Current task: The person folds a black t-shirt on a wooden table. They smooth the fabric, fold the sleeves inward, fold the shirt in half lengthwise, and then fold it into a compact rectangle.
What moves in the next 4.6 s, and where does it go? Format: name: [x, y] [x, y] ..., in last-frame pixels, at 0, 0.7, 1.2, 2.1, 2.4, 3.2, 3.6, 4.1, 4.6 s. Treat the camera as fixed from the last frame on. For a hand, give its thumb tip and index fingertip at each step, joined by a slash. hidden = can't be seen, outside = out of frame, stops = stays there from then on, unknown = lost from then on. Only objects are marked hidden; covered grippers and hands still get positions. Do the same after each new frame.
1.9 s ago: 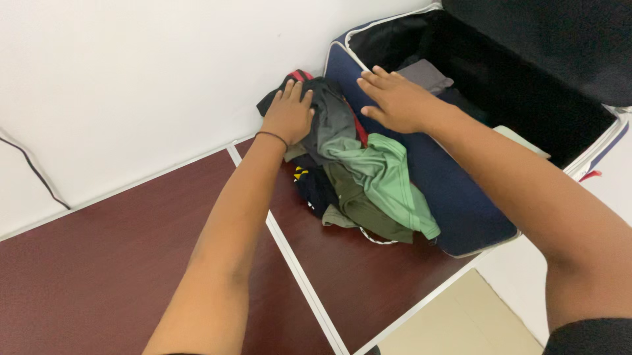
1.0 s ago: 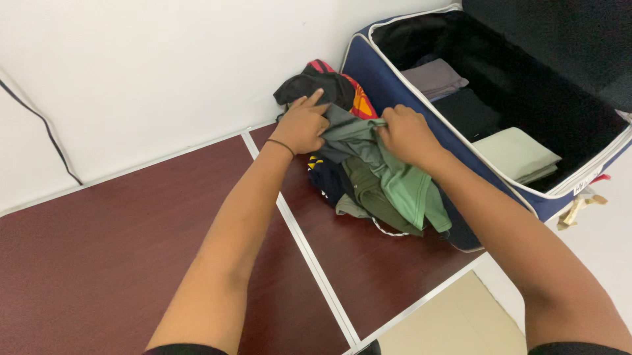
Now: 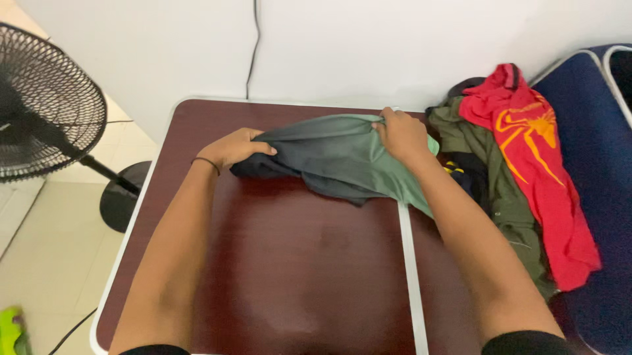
black-to-green gradient t-shirt: [336, 156] [315, 152] [307, 159] [295, 194] [297, 185] [288, 192] [280, 188] [287, 186] [291, 178]
left hand: [272, 154]/[271, 152] [258, 131]/[242, 131] [252, 155]/[232, 155] [239, 155]/[221, 144] [223, 159]/[196, 146] [177, 178]/[161, 162] [161, 167]/[156, 163] [199, 197]/[176, 163] [187, 190]/[166, 166]
right hand: [374, 125]/[385, 117] [346, 151]/[351, 146] [325, 170]/[332, 146] [295, 175]/[292, 157] [309, 167]/[310, 146] [314, 175]/[316, 155] [305, 170]/[308, 149] [308, 159]/[306, 140] [249, 172]/[242, 151]

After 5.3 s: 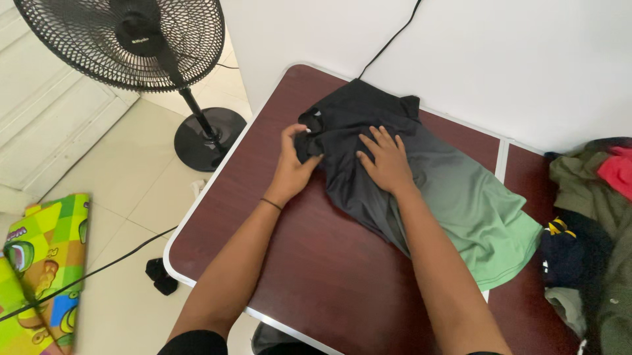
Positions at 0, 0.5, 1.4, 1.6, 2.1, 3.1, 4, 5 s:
black-to-green gradient t-shirt: [405, 182] [386, 188] [384, 210] [379, 216] [367, 234] [369, 232] [378, 256] [372, 243]
left hand: [321, 156]/[303, 124] [273, 188]/[251, 156] [368, 145]/[364, 132] [351, 161]/[341, 145] [371, 147]/[386, 130] [381, 160]/[376, 137] [383, 180]/[369, 151] [328, 154]/[321, 127]
right hand: [360, 155]/[362, 136] [361, 159]/[362, 137] [418, 204]/[436, 179] [426, 194]/[437, 178] [485, 199]/[491, 191] [489, 192]/[507, 174] [468, 217]/[490, 204] [472, 190]/[481, 175]

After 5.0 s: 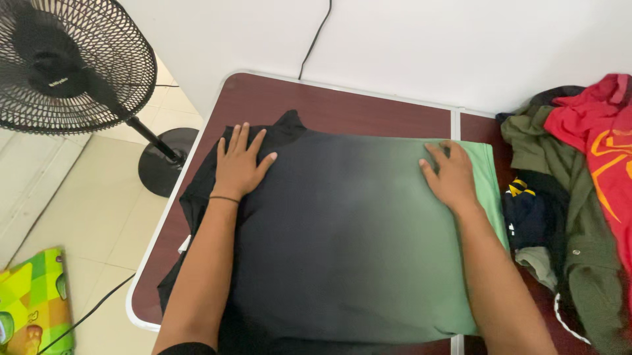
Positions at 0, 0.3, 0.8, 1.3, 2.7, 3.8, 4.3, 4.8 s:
black-to-green gradient t-shirt: [336, 237] [335, 237] [329, 241] [315, 232] [311, 233] [327, 232] [319, 233] [317, 235]
left hand: [273, 157]/[261, 131] [261, 139]/[243, 112] [212, 156]/[206, 151] [194, 149]/[168, 144] [189, 141]/[171, 148] [225, 150]/[211, 151] [222, 144]/[202, 135] [228, 141]/[216, 131]
right hand: [423, 163]/[429, 146] [397, 156]/[401, 139] [260, 143]/[252, 120] [237, 130]/[244, 121] [250, 136]/[232, 133] [300, 144]/[293, 130] [278, 173]/[271, 159] [286, 175]/[286, 172]

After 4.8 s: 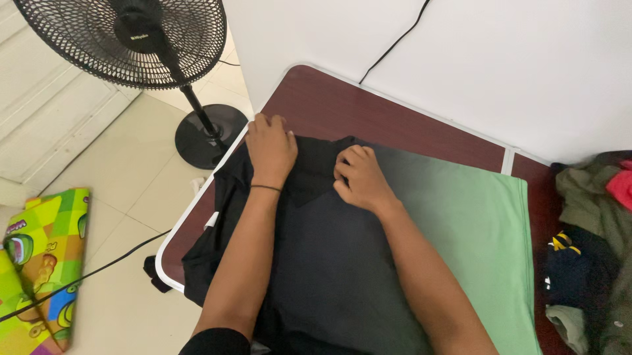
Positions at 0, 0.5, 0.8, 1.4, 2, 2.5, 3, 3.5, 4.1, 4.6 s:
black-to-green gradient t-shirt: [355, 248] [353, 249] [353, 248] [359, 251] [367, 253] [370, 253] [373, 253] [375, 244] [389, 238] [380, 235]
left hand: [290, 135]/[281, 123] [299, 151]/[278, 127] [278, 144]/[251, 124] [322, 167]/[319, 143] [345, 174]/[336, 143] [390, 191]/[391, 160] [406, 194]/[403, 165] [411, 186]/[411, 160] [434, 181]/[436, 154] [355, 159]/[334, 130]
right hand: [340, 181]/[341, 179] [331, 169]/[341, 141] [332, 168]/[348, 140] [358, 179]/[370, 152] [438, 193]/[454, 170] [409, 206]/[419, 179] [494, 208]/[512, 188] [455, 202]/[470, 181] [471, 190]/[485, 170] [433, 182]/[440, 161]

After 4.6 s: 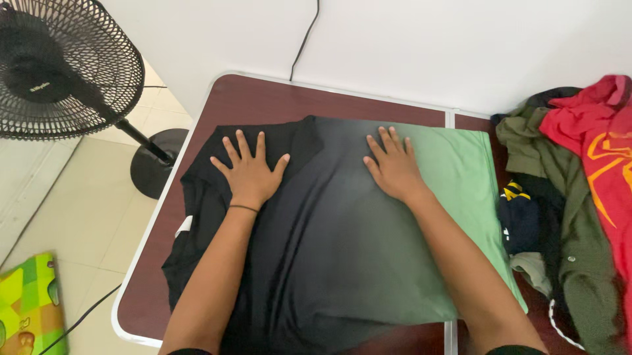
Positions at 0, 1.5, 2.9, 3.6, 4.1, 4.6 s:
black-to-green gradient t-shirt: [331, 225] [325, 243] [320, 249] [324, 243] [325, 242] [327, 250]
left hand: [286, 157]/[259, 132] [280, 176]/[261, 147] [240, 153]/[223, 131] [294, 165]/[289, 139] [295, 163]/[289, 137] [275, 162]/[261, 137]
right hand: [368, 160]/[372, 136] [420, 179]/[436, 154] [330, 157]/[342, 130] [337, 172]/[342, 146] [431, 167]/[451, 144] [302, 172]/[300, 149]

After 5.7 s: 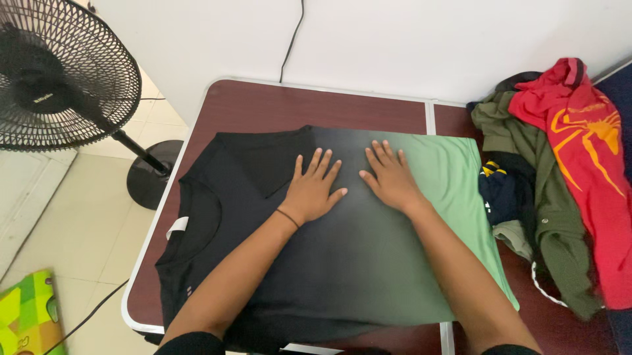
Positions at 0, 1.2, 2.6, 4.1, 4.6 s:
black-to-green gradient t-shirt: [324, 229] [320, 205] [316, 223] [320, 224] [319, 228]
left hand: [346, 191]/[339, 159] [269, 145]/[251, 119] [232, 163]/[230, 158] [299, 160]/[294, 150] [310, 170]/[302, 150]
right hand: [362, 173]/[369, 149] [391, 130]/[401, 111] [431, 173]/[431, 163] [457, 152]/[472, 141] [462, 153]/[465, 142]

